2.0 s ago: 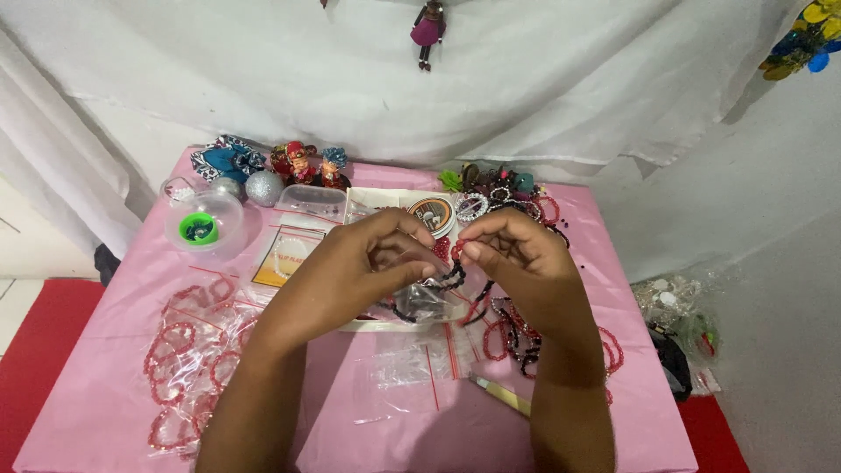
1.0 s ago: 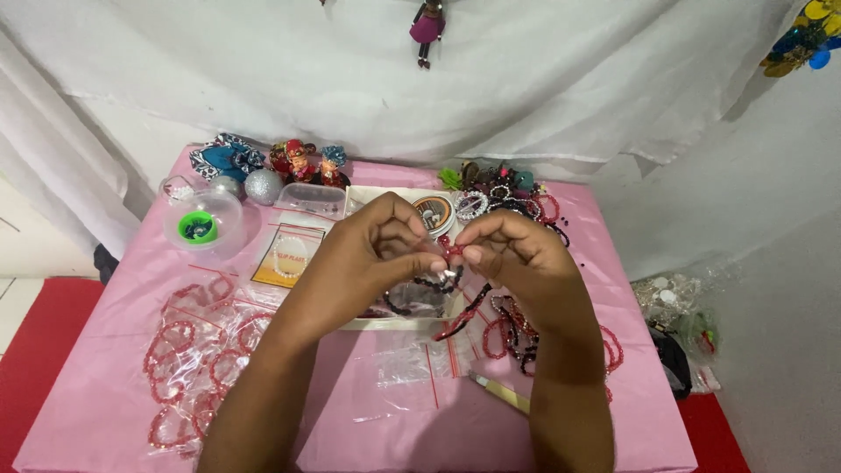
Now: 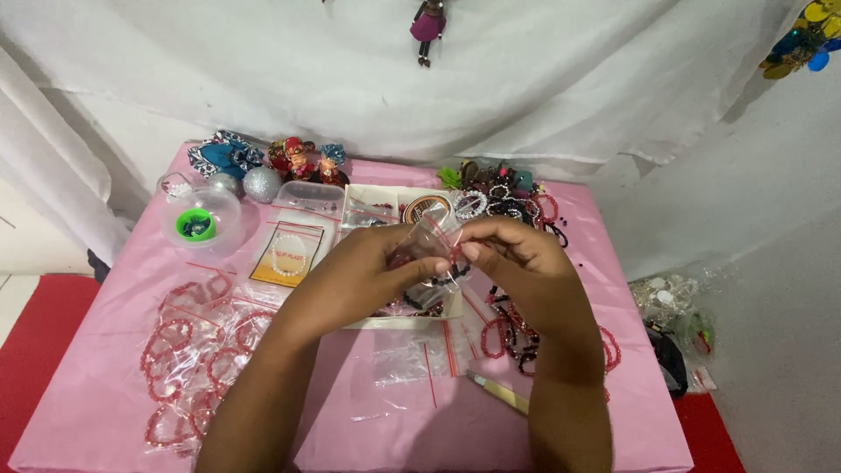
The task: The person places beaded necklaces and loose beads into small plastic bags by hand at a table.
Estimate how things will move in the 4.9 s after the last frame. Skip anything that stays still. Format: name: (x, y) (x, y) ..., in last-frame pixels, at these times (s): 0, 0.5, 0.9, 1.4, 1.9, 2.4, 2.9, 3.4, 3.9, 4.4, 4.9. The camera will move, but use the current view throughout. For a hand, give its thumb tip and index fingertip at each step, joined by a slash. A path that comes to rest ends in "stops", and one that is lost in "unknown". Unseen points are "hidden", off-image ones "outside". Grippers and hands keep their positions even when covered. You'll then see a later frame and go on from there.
red and black beaded necklace: (455, 264) (450, 264) (458, 262) (474, 258) (468, 271) (455, 247) (449, 243) (459, 262) (453, 261) (434, 288) (422, 231)
clear zip bag with red stripe: (426, 254) (426, 269) (429, 268) (433, 269) (436, 272) (413, 254) (407, 247) (419, 268) (422, 286) (418, 286) (387, 261)
left hand: (450, 267)/(434, 272) (454, 285)/(449, 262) (451, 274)/(447, 259) (453, 282)/(462, 261) (464, 286)/(468, 262) (440, 248)/(449, 236) (433, 245)/(437, 234) (446, 271)/(455, 260) (446, 283)/(454, 275) (455, 279)/(458, 271) (396, 231)/(405, 232)
right hand: (470, 248)/(452, 237) (468, 255)/(441, 239) (472, 243)/(461, 227) (497, 244)/(488, 235) (476, 264)/(465, 250) (473, 252)/(474, 229) (476, 250)/(464, 223) (478, 253)/(472, 239) (469, 258)/(466, 248) (448, 255)/(444, 253) (475, 261)/(463, 239)

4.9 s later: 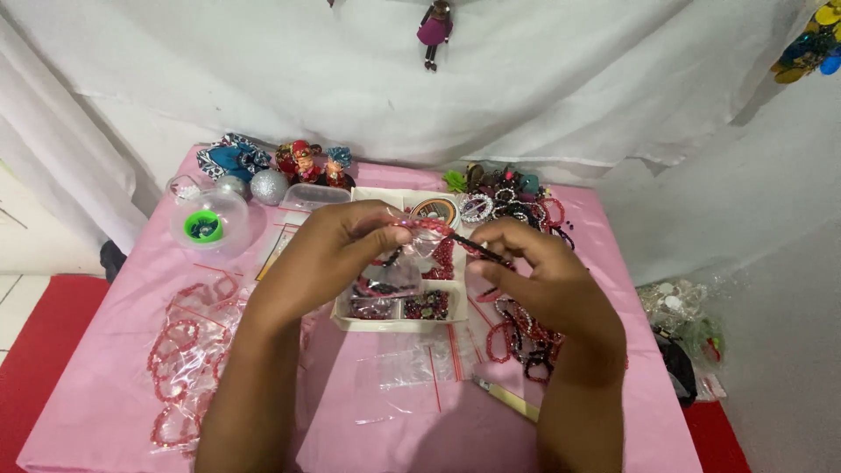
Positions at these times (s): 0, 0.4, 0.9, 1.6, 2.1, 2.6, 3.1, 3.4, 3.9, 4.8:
red and black beaded necklace: (427, 233) (445, 270) (445, 276) (451, 277) (436, 290) (435, 269) (431, 271) (429, 285) (428, 274) (425, 286)
clear zip bag with red stripe: (392, 263) (406, 290) (418, 295) (417, 282) (419, 287) (415, 280) (407, 284) (414, 289) (412, 283) (418, 284)
left hand: (401, 232)/(410, 234) (431, 283)/(443, 273) (444, 290)/(455, 282) (454, 269)/(452, 255) (454, 277)/(452, 272) (443, 259)/(455, 255) (430, 265)/(435, 265) (438, 275)/(440, 272) (432, 252)/(443, 261) (433, 257)/(448, 261)
right hand: (480, 263)/(468, 241) (497, 250)/(477, 246) (473, 250)/(453, 241) (490, 251)/(470, 246) (467, 268)/(445, 250) (475, 264)/(468, 222) (504, 244)/(487, 229) (483, 252)/(456, 245) (485, 259)/(472, 233) (481, 257)/(476, 231)

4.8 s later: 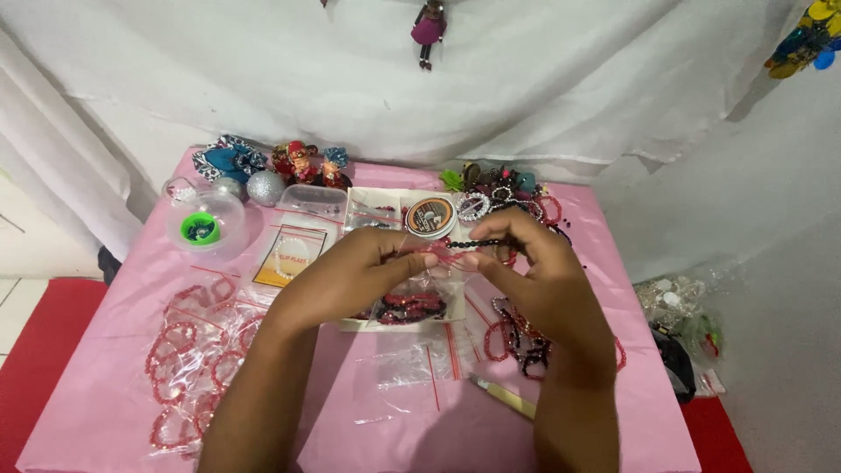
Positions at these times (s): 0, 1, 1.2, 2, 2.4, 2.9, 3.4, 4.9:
clear zip bag with red stripe: (414, 285) (420, 289) (421, 288) (419, 277) (421, 277) (423, 283) (417, 279) (429, 270)
left hand: (428, 258)/(443, 263) (440, 266)/(446, 279) (435, 262)/(441, 274) (437, 238)/(451, 252) (432, 246)/(451, 244) (434, 257)/(444, 270) (433, 248)/(443, 269) (433, 240)/(435, 234)
right hand: (475, 258)/(470, 233) (458, 255)/(461, 240) (455, 251)/(446, 249) (468, 263)/(449, 235) (481, 239)/(469, 215) (458, 248)/(450, 241) (463, 279)/(438, 259) (456, 257)/(440, 241)

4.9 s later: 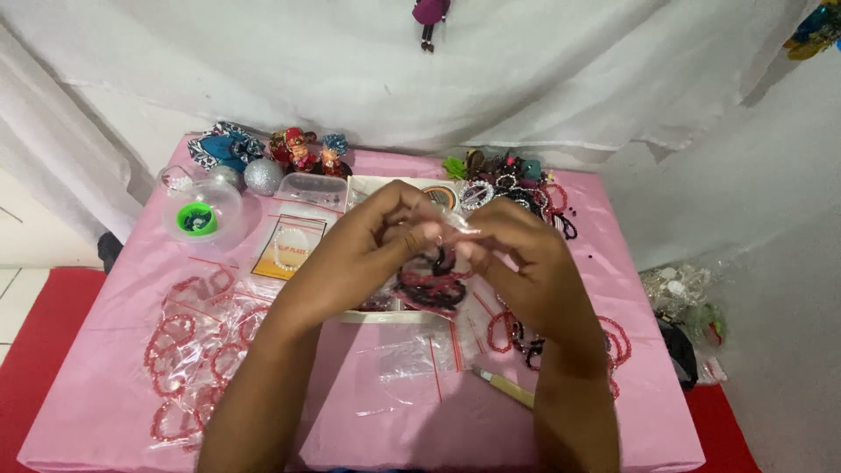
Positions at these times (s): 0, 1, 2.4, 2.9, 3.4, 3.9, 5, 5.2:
red and black beaded necklace: (428, 277) (434, 249) (434, 287) (402, 277) (384, 263) (393, 271) (370, 212) (242, 253)
clear zip bag with red stripe: (432, 263) (441, 229) (434, 276) (406, 269) (392, 252) (402, 254) (374, 189) (234, 235)
left hand: (437, 231)/(439, 224) (424, 227)/(440, 224) (441, 239)/(441, 247) (405, 228)/(405, 229) (380, 210)/(379, 209) (380, 203)/(378, 206) (355, 263)/(328, 181) (247, 293)/(243, 255)
right hand: (461, 249)/(444, 232) (470, 240)/(459, 235) (453, 247)/(450, 240) (446, 256)/(448, 263) (437, 254)/(467, 282) (461, 237)/(469, 251) (503, 232)/(491, 232) (552, 228)/(542, 230)

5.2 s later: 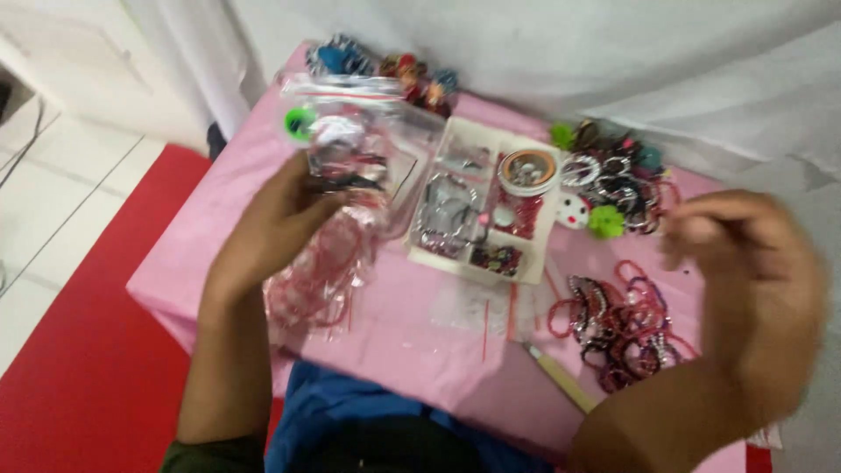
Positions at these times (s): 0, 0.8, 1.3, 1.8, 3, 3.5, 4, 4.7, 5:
red and black beaded necklace: (348, 160) (320, 241) (319, 251) (309, 255) stops
clear zip bag with red stripe: (344, 142) (322, 242) (322, 253) stops
clear zip bag with red stripe: (447, 322) (447, 322) (447, 322) (450, 351) (513, 295) (518, 291) (506, 283) (514, 312) (511, 308)
left hand: (350, 198)/(352, 161) (350, 279)/(333, 234) (375, 288)/(355, 247) (445, 343)/(453, 331) (528, 321)/(515, 290) (529, 322)/(504, 331) (513, 302)/(497, 314) (516, 310)/(513, 303) (510, 329)/(511, 322)
right hand: (695, 218)/(679, 217) (763, 279)/(743, 268) (486, 367)/(489, 340) (451, 426)/(454, 374) (537, 294)/(540, 309) (529, 309)/(541, 328) (522, 310)/(534, 311) (638, 341)/(638, 330) (656, 354)/(665, 356)

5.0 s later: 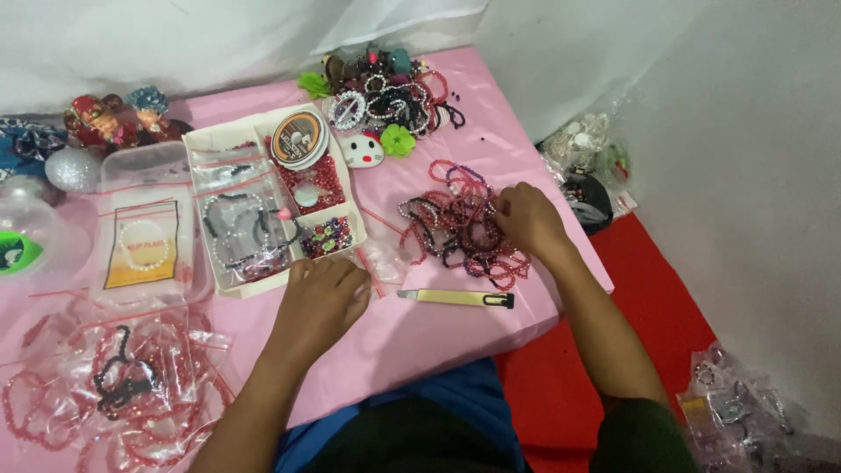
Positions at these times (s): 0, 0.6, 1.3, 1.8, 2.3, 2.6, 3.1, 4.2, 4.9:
clear zip bag with red stripe: (355, 272) (348, 279) (328, 293) (328, 293) (328, 293) (348, 272) (338, 276) (341, 273) (321, 266)
silver and pink beaded necklace: (489, 214) (510, 153) (366, 236) (344, 266) (402, 257) (419, 245) (400, 245) (378, 253) (345, 257)
left hand: (364, 291)/(363, 283) (357, 279)/(357, 271) (334, 266)/(350, 263) (304, 253)/(326, 252) (349, 269)/(349, 253) (362, 269)/(359, 252) (343, 265)/(344, 253) (368, 287)/(348, 248) (357, 270)/(340, 239)
right hand: (493, 219)/(501, 215) (525, 121)/(522, 117) (383, 197)/(375, 193) (352, 285)/(342, 245) (410, 284)/(406, 272) (426, 262)/(424, 258) (404, 242)/(397, 236) (396, 247)/(385, 240) (355, 260)/(351, 260)

